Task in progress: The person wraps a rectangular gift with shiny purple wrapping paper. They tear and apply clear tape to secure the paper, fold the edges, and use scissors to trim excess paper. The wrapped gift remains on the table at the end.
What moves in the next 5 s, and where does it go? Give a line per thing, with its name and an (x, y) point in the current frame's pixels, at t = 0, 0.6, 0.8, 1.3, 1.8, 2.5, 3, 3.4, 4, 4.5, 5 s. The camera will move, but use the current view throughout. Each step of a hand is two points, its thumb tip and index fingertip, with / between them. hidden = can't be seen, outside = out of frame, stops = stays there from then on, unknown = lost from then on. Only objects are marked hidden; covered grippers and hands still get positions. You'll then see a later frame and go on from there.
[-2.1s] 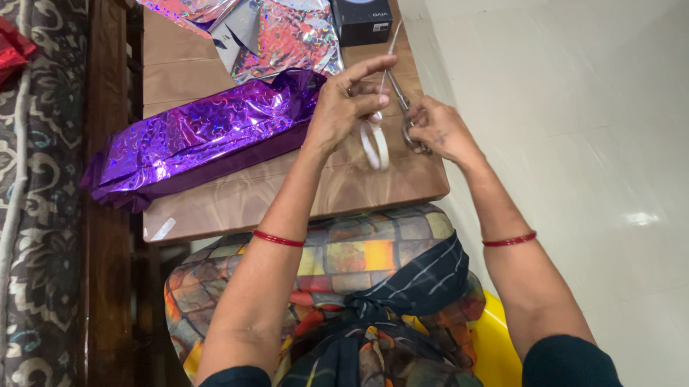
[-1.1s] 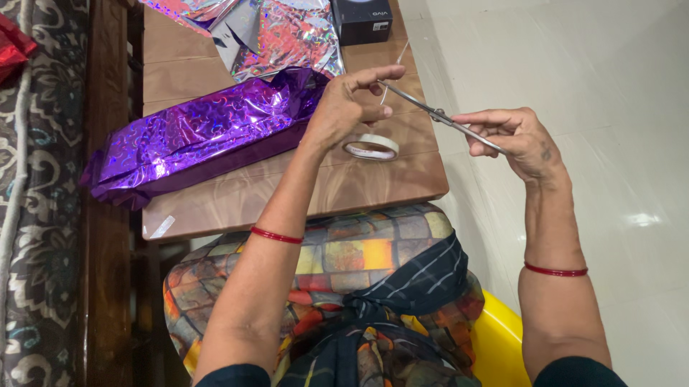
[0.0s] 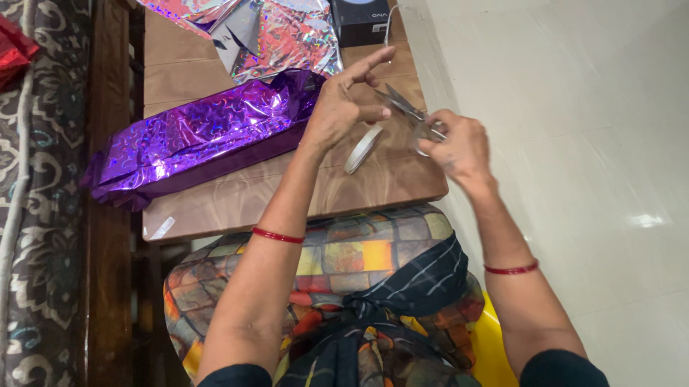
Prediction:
metal scissors: (417, 118) (398, 124) stops
strip of clear tape: (389, 30) (420, 54) (418, 50) (425, 34) (410, 56) (402, 92) (402, 92) (402, 92) (402, 92) hidden hidden
left hand: (387, 120)/(391, 50) (391, 130)/(412, 77) (391, 120)/(405, 69) (387, 117)/(380, 58) (390, 105)/(378, 45) (368, 89)/(331, 17) (332, 78)/(250, 4) (304, 76)/(196, 10) (346, 96)/outside (375, 100)/outside (361, 114)/(312, 4)
right hand: (421, 141)/(427, 121) (416, 49)/(416, 53) (425, 40)/(425, 40) (415, 44)/(414, 43) (407, 79)/(405, 43) (373, 122)/(364, 113) (374, 128)/(361, 124) (374, 123)/(348, 100) (379, 135)/(350, 123) (379, 135)/(355, 108) (375, 111)/(361, 115)

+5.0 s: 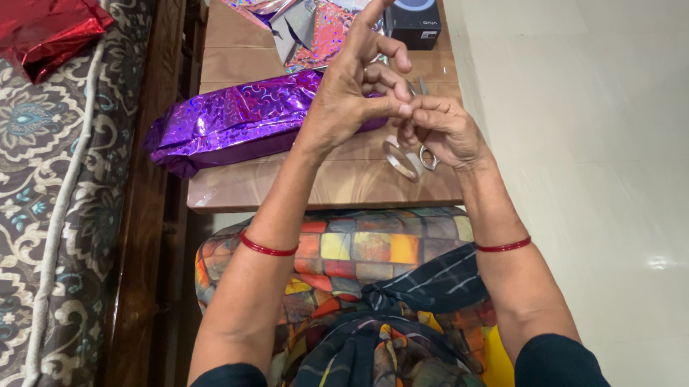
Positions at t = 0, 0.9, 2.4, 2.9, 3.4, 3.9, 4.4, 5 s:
roll of clear tape: (403, 158) (401, 159) (457, 146) (485, 95) (439, 85) (472, 124) (483, 110) (440, 74)
left hand: (412, 111)/(384, 1) (345, 112)/(345, 71) (396, 111)/(397, 113) (410, 123)/(412, 124) (384, 135)/(385, 135) stops
right hand: (422, 112)/(406, 114) (402, 119)/(404, 124) (440, 116)/(436, 116) (450, 101)/(438, 76) (408, 93)/(394, 73) (437, 97)/(439, 71) (498, 109)/(488, 101) (454, 61)/(447, 45)

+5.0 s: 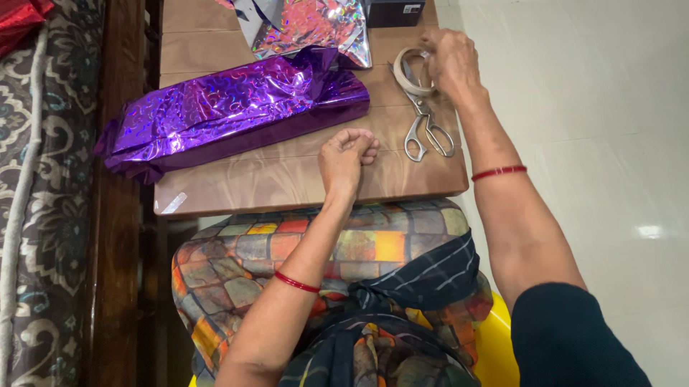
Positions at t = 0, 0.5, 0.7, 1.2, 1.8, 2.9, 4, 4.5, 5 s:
roll of clear tape: (417, 71) (400, 81) stops
left hand: (368, 133)/(371, 134) (363, 136)/(366, 136) (363, 139)/(367, 137) (368, 144)/(358, 130) (337, 147)/(317, 129) (373, 160)/(379, 150) (371, 163)/(372, 155) (348, 156)/(347, 148) (275, 151)/(264, 139)
right hand: (432, 54)/(424, 38) (384, 126)/(381, 119) (381, 128)/(383, 119) (376, 128)/(379, 119) (375, 130)/(371, 97) (378, 132)/(373, 79) (423, 80)/(427, 58) (353, 99)/(354, 67) (266, 121)/(237, 66)

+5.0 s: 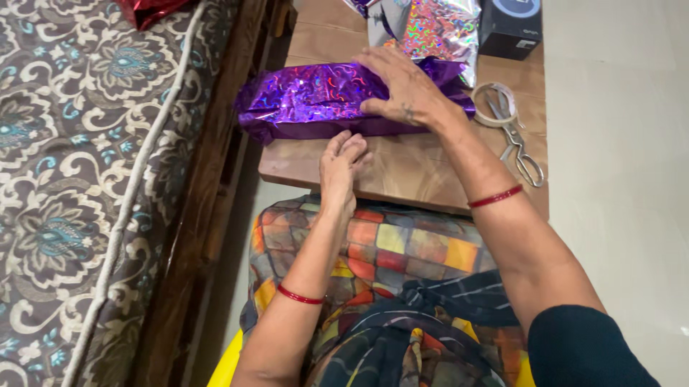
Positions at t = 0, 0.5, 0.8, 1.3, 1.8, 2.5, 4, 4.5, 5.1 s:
gift wrapped in shiny purple paper: (353, 100) (357, 99) (351, 72) (406, 49) (426, 31) (427, 57) (422, 80) (416, 84) (418, 72)
left hand: (360, 142)/(350, 130) (350, 141)/(334, 135) (350, 124)/(330, 102) (368, 51)/outside (400, 2)/outside (377, 91)/(360, 33) (411, 76)/(411, 30) (409, 77)/(409, 18) (408, 60)/outside
right hand: (364, 113)/(355, 59) (367, 70)/(371, 70) (393, 61)/(385, 46) (433, 54)/(442, 5) (451, 28)/outside (429, 100)/(452, 48) (451, 87)/(469, 32) (450, 68)/(462, 31) (476, 35)/(482, 21)

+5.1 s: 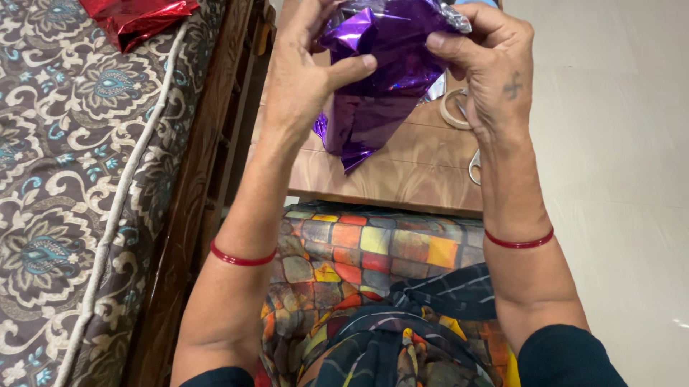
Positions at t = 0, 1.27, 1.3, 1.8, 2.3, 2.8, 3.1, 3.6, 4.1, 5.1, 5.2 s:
left hand: (370, 67)/outside (314, 37)/outside (314, 35)/outside (340, 31)/outside (378, 54)/(331, 0) (373, 55)/outside (370, 58)/(359, 6) (371, 57)/(365, 13) (367, 55)/(360, 7) (374, 67)/(366, 7) (354, 62)/outside
right hand: (432, 40)/(437, 27) (445, 40)/(424, 28) (445, 40)/(424, 27) (398, 10)/outside (391, 13)/outside (395, 64)/(412, 16) (397, 60)/(420, 19) (401, 52)/(410, 39) (411, 67)/(398, 47) (396, 66)/(387, 40) (398, 67)/(386, 36)

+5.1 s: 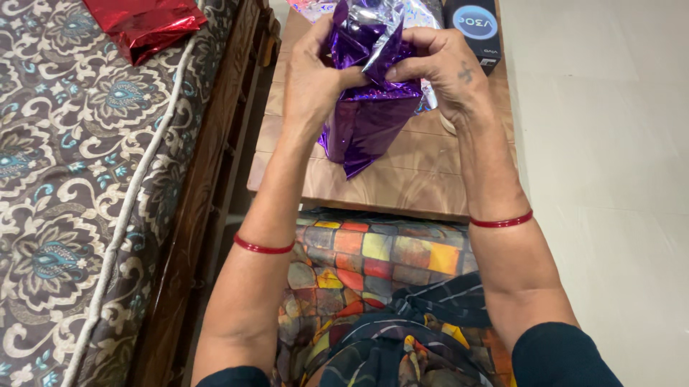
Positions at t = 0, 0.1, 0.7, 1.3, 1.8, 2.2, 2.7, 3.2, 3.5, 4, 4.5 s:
left hand: (371, 77)/(363, 20) (352, 72)/(342, 7) (356, 68)/(343, 31) (351, 65)/(345, 38) (368, 82)/(354, 51) (368, 69)/(359, 50) (365, 74)/(367, 56) (360, 67)/(368, 57) (364, 64)/(372, 57) (362, 62)/(377, 35) (355, 66)/(359, 25)
right hand: (392, 75)/(383, 51) (395, 76)/(383, 47) (391, 76)/(380, 52) (386, 79)/(381, 53) (385, 75)/(381, 51) (383, 77)/(385, 41) (381, 63)/(399, 47) (388, 64)/(395, 48) (392, 64)/(399, 56) (389, 71)/(394, 53) (400, 70)/(403, 54)

